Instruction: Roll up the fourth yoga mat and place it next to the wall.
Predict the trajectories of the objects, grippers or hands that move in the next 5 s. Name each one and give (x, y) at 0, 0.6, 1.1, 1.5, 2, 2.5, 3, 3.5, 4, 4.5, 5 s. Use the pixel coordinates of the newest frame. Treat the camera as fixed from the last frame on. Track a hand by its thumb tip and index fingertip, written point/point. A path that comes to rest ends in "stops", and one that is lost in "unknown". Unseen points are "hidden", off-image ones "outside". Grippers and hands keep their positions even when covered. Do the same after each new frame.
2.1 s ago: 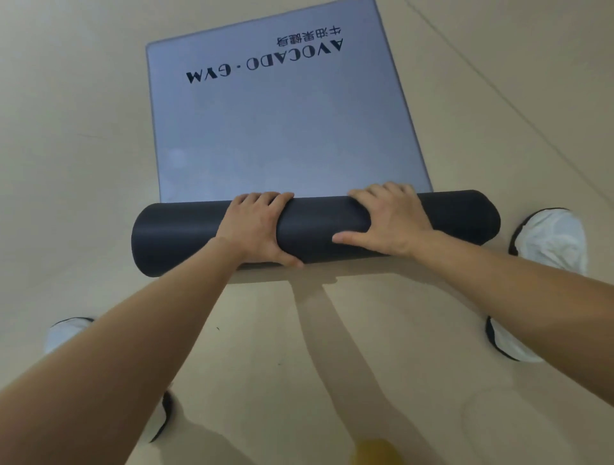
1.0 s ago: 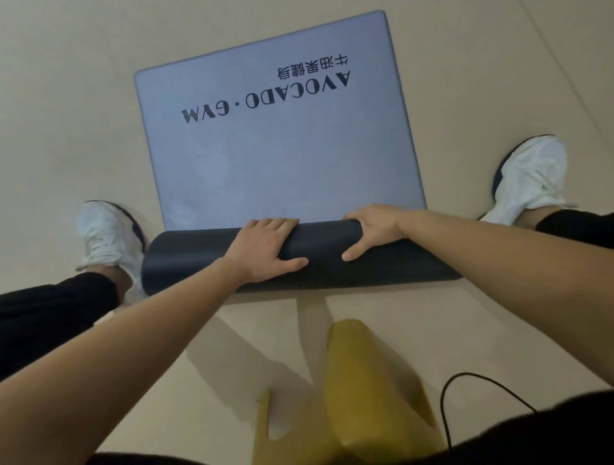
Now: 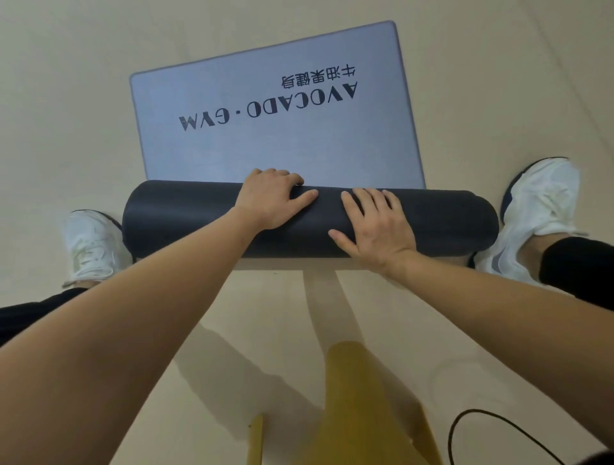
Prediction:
black and lavender yoga mat: (312, 219) (308, 177) (303, 145) (302, 158) (302, 259) (298, 242) (304, 209) (305, 169) (302, 129) (309, 107) (257, 102)
left hand: (313, 189)/(297, 181) (313, 202)/(286, 140) (313, 160)/(297, 106) (317, 176)/(295, 134) (322, 279)/(297, 231) (311, 233)/(294, 206) (315, 162)/(297, 168) (327, 170)/(311, 138) (348, 118)/(340, 95) (388, 164)/(380, 112) (311, 181)/(301, 137)
right hand: (335, 227)/(354, 195) (346, 130)/(361, 129) (345, 173)/(356, 100) (344, 184)/(357, 135) (349, 287)/(354, 233) (348, 241)/(353, 193) (347, 240)/(364, 186) (354, 159)/(373, 130) (391, 157)/(407, 107) (465, 102)/(475, 85) (379, 161)/(397, 145)

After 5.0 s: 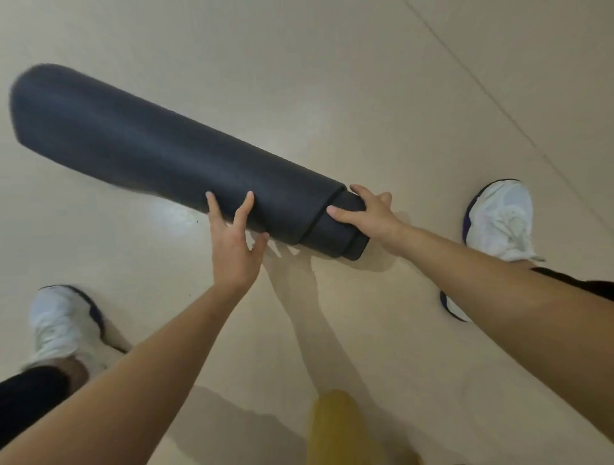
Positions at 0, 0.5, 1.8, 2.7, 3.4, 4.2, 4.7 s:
black and lavender yoga mat: (201, 168) (187, 181) hidden hidden hidden hidden hidden
left hand: (266, 233)/(249, 194) (275, 236)/(234, 229) unknown
right hand: (328, 206)/(348, 187) (316, 227)/(319, 200) unknown

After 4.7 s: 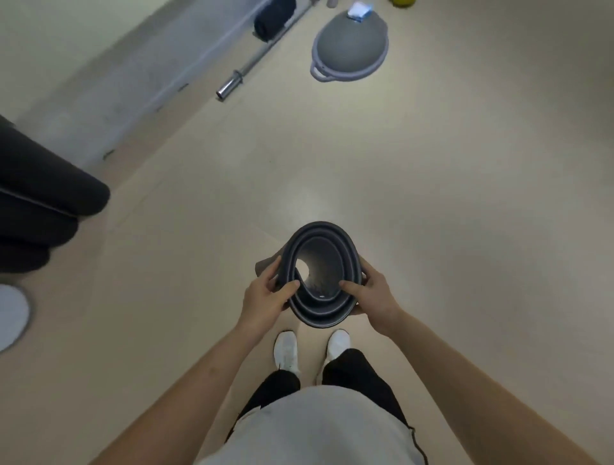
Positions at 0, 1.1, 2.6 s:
black and lavender yoga mat: (315, 273) (68, 67) (9, 80)
left hand: (296, 283)/(286, 255) (54, 87)/(41, 72) (4, 104)/(5, 110)
right hand: (340, 284)/(343, 252) (106, 68)/(74, 39) (22, 69)/(37, 76)

